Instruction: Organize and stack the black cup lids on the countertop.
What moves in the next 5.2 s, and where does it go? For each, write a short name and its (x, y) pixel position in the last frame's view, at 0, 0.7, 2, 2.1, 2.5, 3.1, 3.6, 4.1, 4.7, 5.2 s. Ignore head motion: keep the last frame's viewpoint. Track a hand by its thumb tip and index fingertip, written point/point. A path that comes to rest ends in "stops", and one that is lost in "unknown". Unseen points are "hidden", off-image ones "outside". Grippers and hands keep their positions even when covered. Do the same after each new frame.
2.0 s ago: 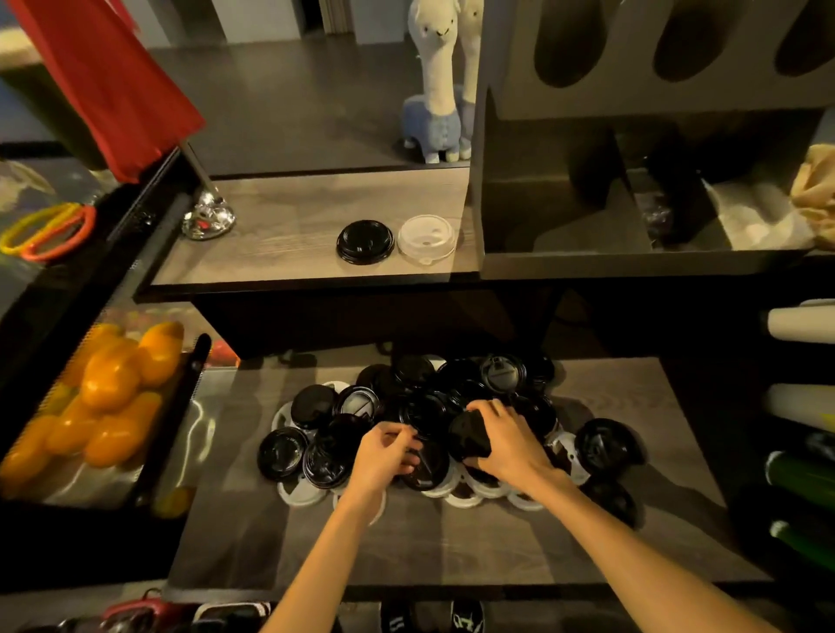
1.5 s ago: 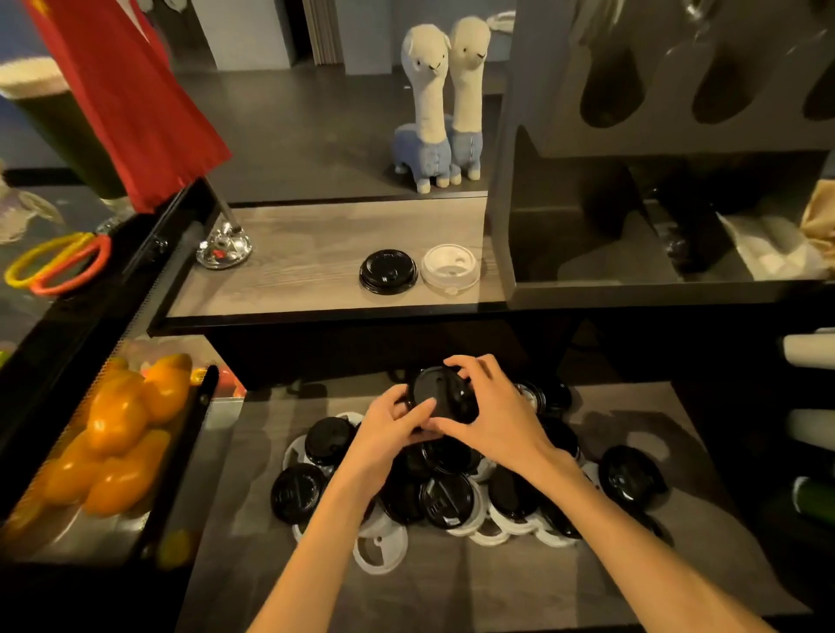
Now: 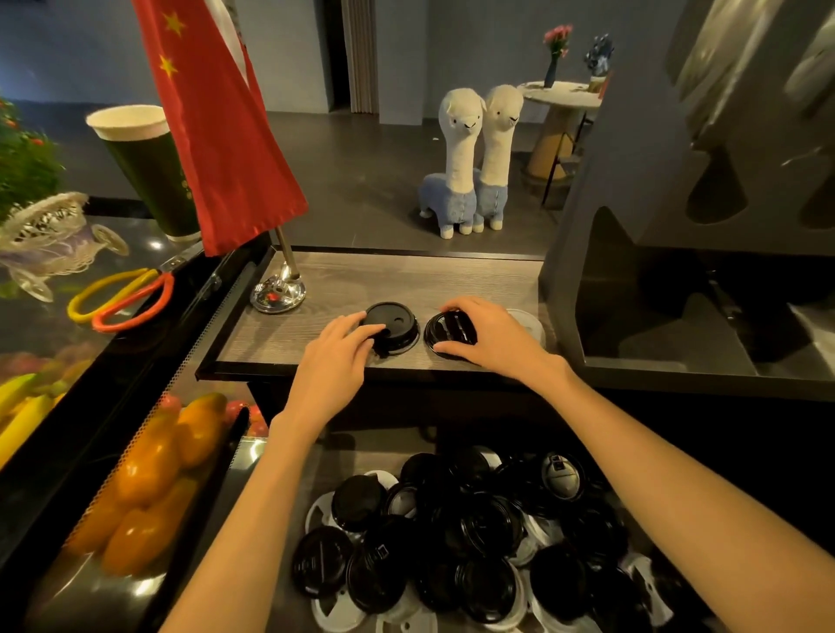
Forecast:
white cup lid: hidden hidden (652, 582) (651, 580) (662, 572) (585, 503) (351, 326) (321, 321) stops
matte black cup lid: (561, 580) (561, 580) (561, 580) (561, 580) (569, 572) (481, 505) (367, 454) (345, 454) (374, 399) (414, 352)
left hand: (367, 342)/(379, 321) (453, 513)/(456, 510) outside/(610, 552) outside/(613, 557) (613, 622)/(611, 577) (508, 502)/(527, 499) (339, 449)/(374, 442) (288, 442)/(329, 434) (321, 392)/(359, 379) (373, 346)/(403, 336)
right hand: (436, 346)/(443, 310) (527, 517)/(527, 499) (657, 630)/(666, 551) (650, 619)/(661, 547) (660, 602)/(661, 546) (586, 544)/(585, 468) (354, 359)/(349, 297) (338, 338)/(306, 300) (339, 421)/(340, 366) (415, 388)/(391, 319)

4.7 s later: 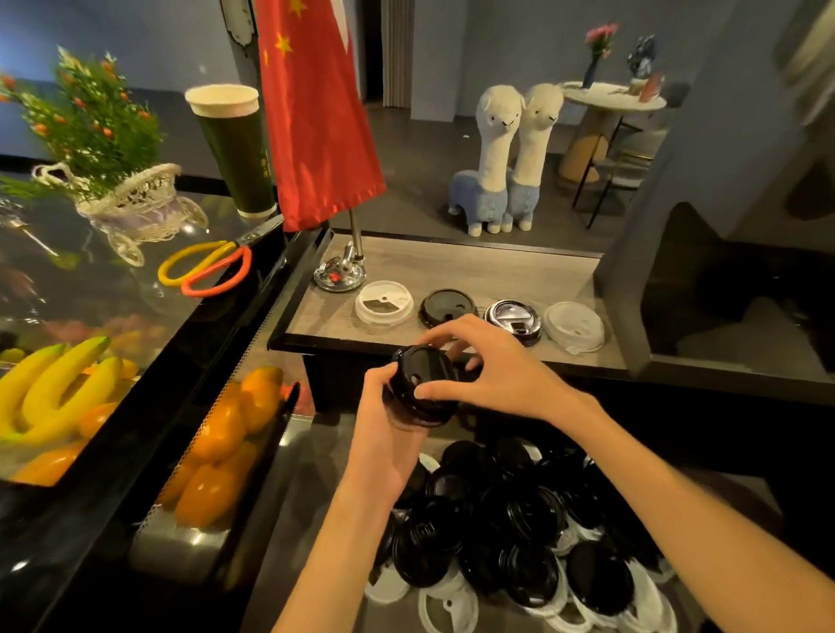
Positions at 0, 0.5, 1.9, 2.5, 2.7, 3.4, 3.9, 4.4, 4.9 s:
matte black cup lid: (425, 382) (468, 339) (447, 310) stops
glossy black cup lid: hidden hidden hidden hidden hidden (412, 541) (422, 536) (428, 484) (456, 483)
glossy black cup lid: hidden hidden hidden hidden hidden (441, 525) (470, 494) (466, 485) (469, 475)
left hand: (398, 366)/(431, 356) (449, 325)/(475, 318) (420, 326)/(419, 308) (419, 332)/(419, 309) (417, 331)/(418, 311) (416, 573)/(407, 525) (443, 573)/(410, 508) (449, 502)/(436, 472) (420, 464)/(463, 454)
right hand: (421, 392)/(418, 342) (491, 367)/(470, 299) (445, 319)/(443, 277) (435, 325)/(449, 288) (434, 329)/(448, 293) (453, 568)/(426, 490) (464, 530)/(461, 465) (480, 521)/(460, 445) (491, 513)/(466, 428)

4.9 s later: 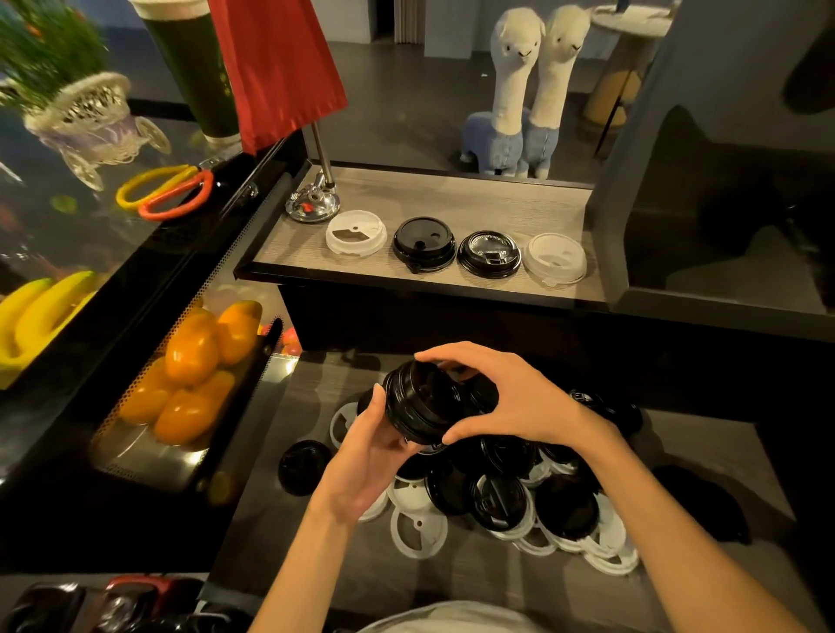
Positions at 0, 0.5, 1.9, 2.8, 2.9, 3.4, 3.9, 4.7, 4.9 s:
glossy black cup lid: (411, 406) (419, 405) (481, 266) (487, 256) (488, 256) hidden hidden hidden hidden
glossy black cup lid: (425, 399) (432, 401) (488, 259) (489, 248) stops
glossy black cup lid: hidden hidden hidden hidden hidden hidden (442, 467) (449, 421) (440, 423)
glossy black cup lid: hidden hidden hidden hidden hidden hidden (488, 449) (490, 423) (498, 415)
left hand: (378, 388)/(425, 382) (385, 382)/(430, 378) (446, 241)/(478, 254) (449, 249)/(459, 247) (450, 249)/(458, 248) (425, 325)/(443, 332) (430, 446)/(435, 446) (459, 409)/(461, 397) (440, 394)/(451, 398)
right hand: (441, 433)/(421, 352) (451, 434)/(421, 355) (480, 290)/(464, 222) (498, 276)/(471, 229) (496, 277)/(469, 230) (487, 302)/(478, 280) (478, 481)/(474, 412) (461, 470)/(478, 387) (468, 457)/(482, 376)

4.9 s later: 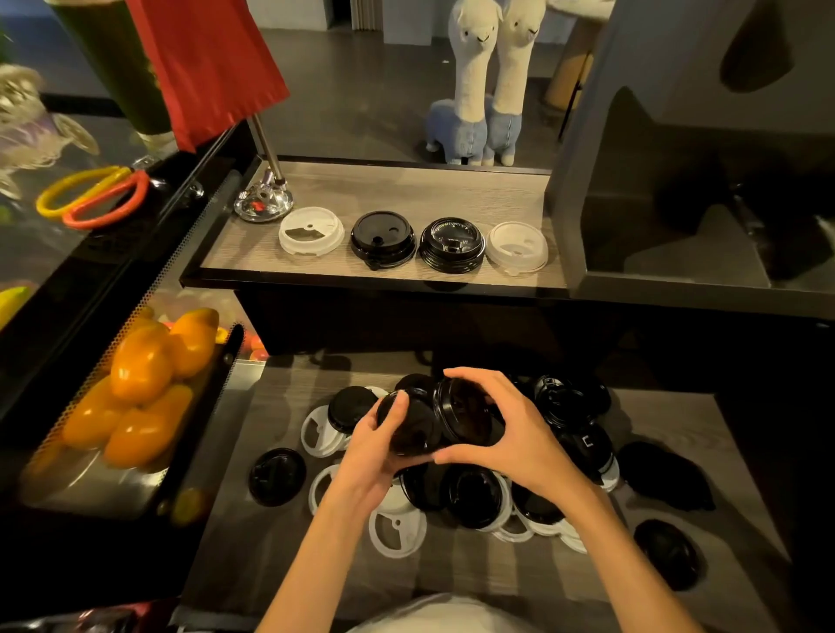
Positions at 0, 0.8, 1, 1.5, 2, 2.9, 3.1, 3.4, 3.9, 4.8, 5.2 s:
glossy black cup lid: (410, 423) (422, 421) (419, 425) (408, 425) (412, 422) (432, 260) (454, 228) (452, 240) (457, 243) hidden hidden
glossy black cup lid: (465, 411) (434, 417) (430, 419) (440, 386) (423, 417) (438, 251) (457, 218) (453, 231) stops
left hand: (407, 393)/(420, 395) (396, 394)/(436, 393) (395, 389)/(436, 394) (387, 393)/(429, 402) (377, 382)/(430, 391) (367, 238)/(431, 272) (393, 251)/(418, 261) (412, 250)/(418, 248) (421, 247)/(424, 244) (428, 516)/(444, 448) (444, 499)/(440, 431)
right hand: (436, 456)/(447, 372) (432, 467)/(417, 374) (431, 478)/(414, 382) (445, 420)/(444, 351) (432, 452)/(413, 379) (442, 285)/(433, 217) (454, 240)/(454, 189) (448, 244)/(449, 203) (456, 256)/(453, 209) (488, 474)/(463, 413) (489, 464)/(469, 407)

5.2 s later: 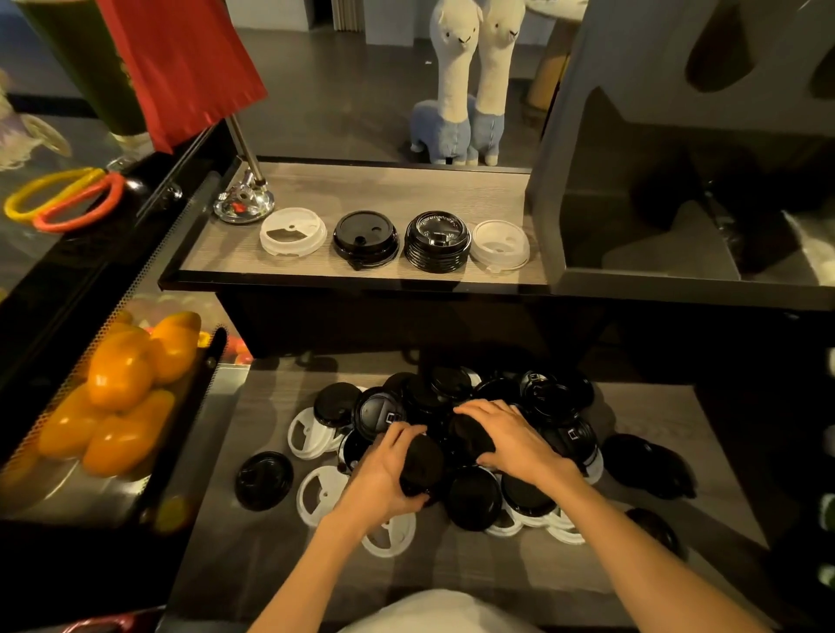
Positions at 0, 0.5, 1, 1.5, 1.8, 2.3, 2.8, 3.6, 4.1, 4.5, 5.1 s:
matte black cup lid: (420, 465) (399, 430) (396, 401) (408, 395) (408, 391) (364, 307) (344, 212) (350, 233) hidden hidden hidden
matte black cup lid: (468, 437) (447, 412) (423, 397) (424, 396) (423, 393) (387, 312) (366, 211) (368, 233) stops
glossy black cup lid with flip tab: (378, 412) (378, 412) (378, 412) (378, 412) (378, 412) (378, 412) (378, 412) (378, 412) (378, 412) (365, 442) (372, 437)
left hand: (432, 496)/(426, 428) (425, 458)/(403, 389) (420, 439)/(397, 378) (425, 440)/(402, 368) (426, 437)/(401, 359) (401, 359)/(366, 268) (305, 268)/(315, 241) (317, 260)/(324, 239) (297, 343)/(308, 334) (322, 466)/(327, 460) (327, 453)/(330, 452)
right hand: (476, 459)/(455, 404) (449, 431)/(456, 376) (437, 421)/(436, 371) (430, 424)/(431, 365) (427, 422)/(426, 359) (380, 319)/(371, 271) (361, 239)/(345, 170) (372, 253)/(344, 205) (340, 272)/(326, 248) (365, 484)/(345, 413) (371, 484)/(359, 410)

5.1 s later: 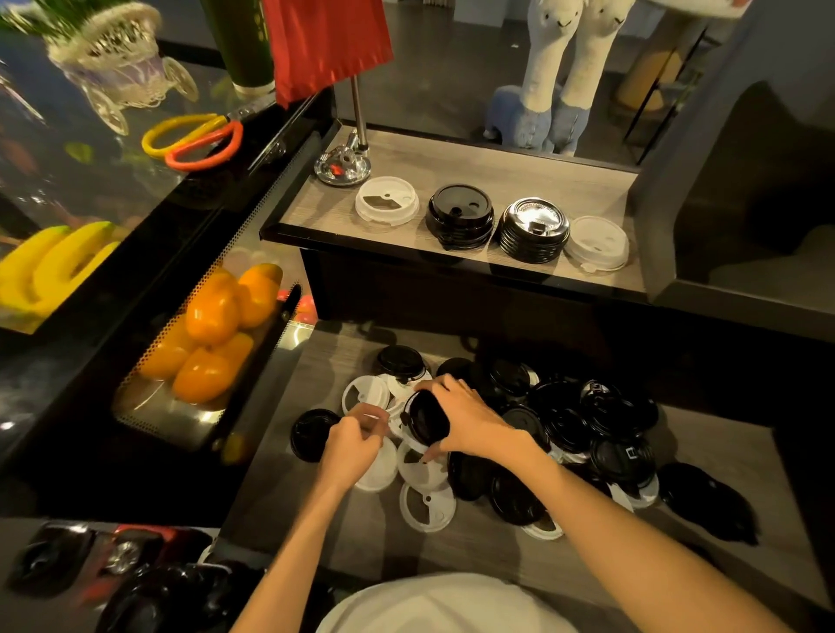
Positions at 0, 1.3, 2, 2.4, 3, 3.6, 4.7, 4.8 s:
glossy black cup lid with flip tab: (428, 415) (486, 379) (483, 350) (523, 258) (536, 214) stops
matte black cup lid: hidden (416, 392) (448, 347) (484, 272) (472, 249) (465, 224) (461, 199) (459, 199)
left hand: (383, 421)/(387, 421) (408, 400)/(428, 384) (462, 348)/(464, 343) (489, 246)/(503, 249) (444, 218)/(479, 234) (432, 209)/(468, 206) (473, 251)/(431, 175) (467, 255)/(435, 188)
right hand: (422, 460)/(417, 386) (498, 396)/(490, 350) (486, 384)/(494, 315) (526, 295)/(532, 223) (535, 229)/(537, 190) (531, 196)/(538, 161) (477, 211)/(454, 168) (474, 214)/(449, 171)

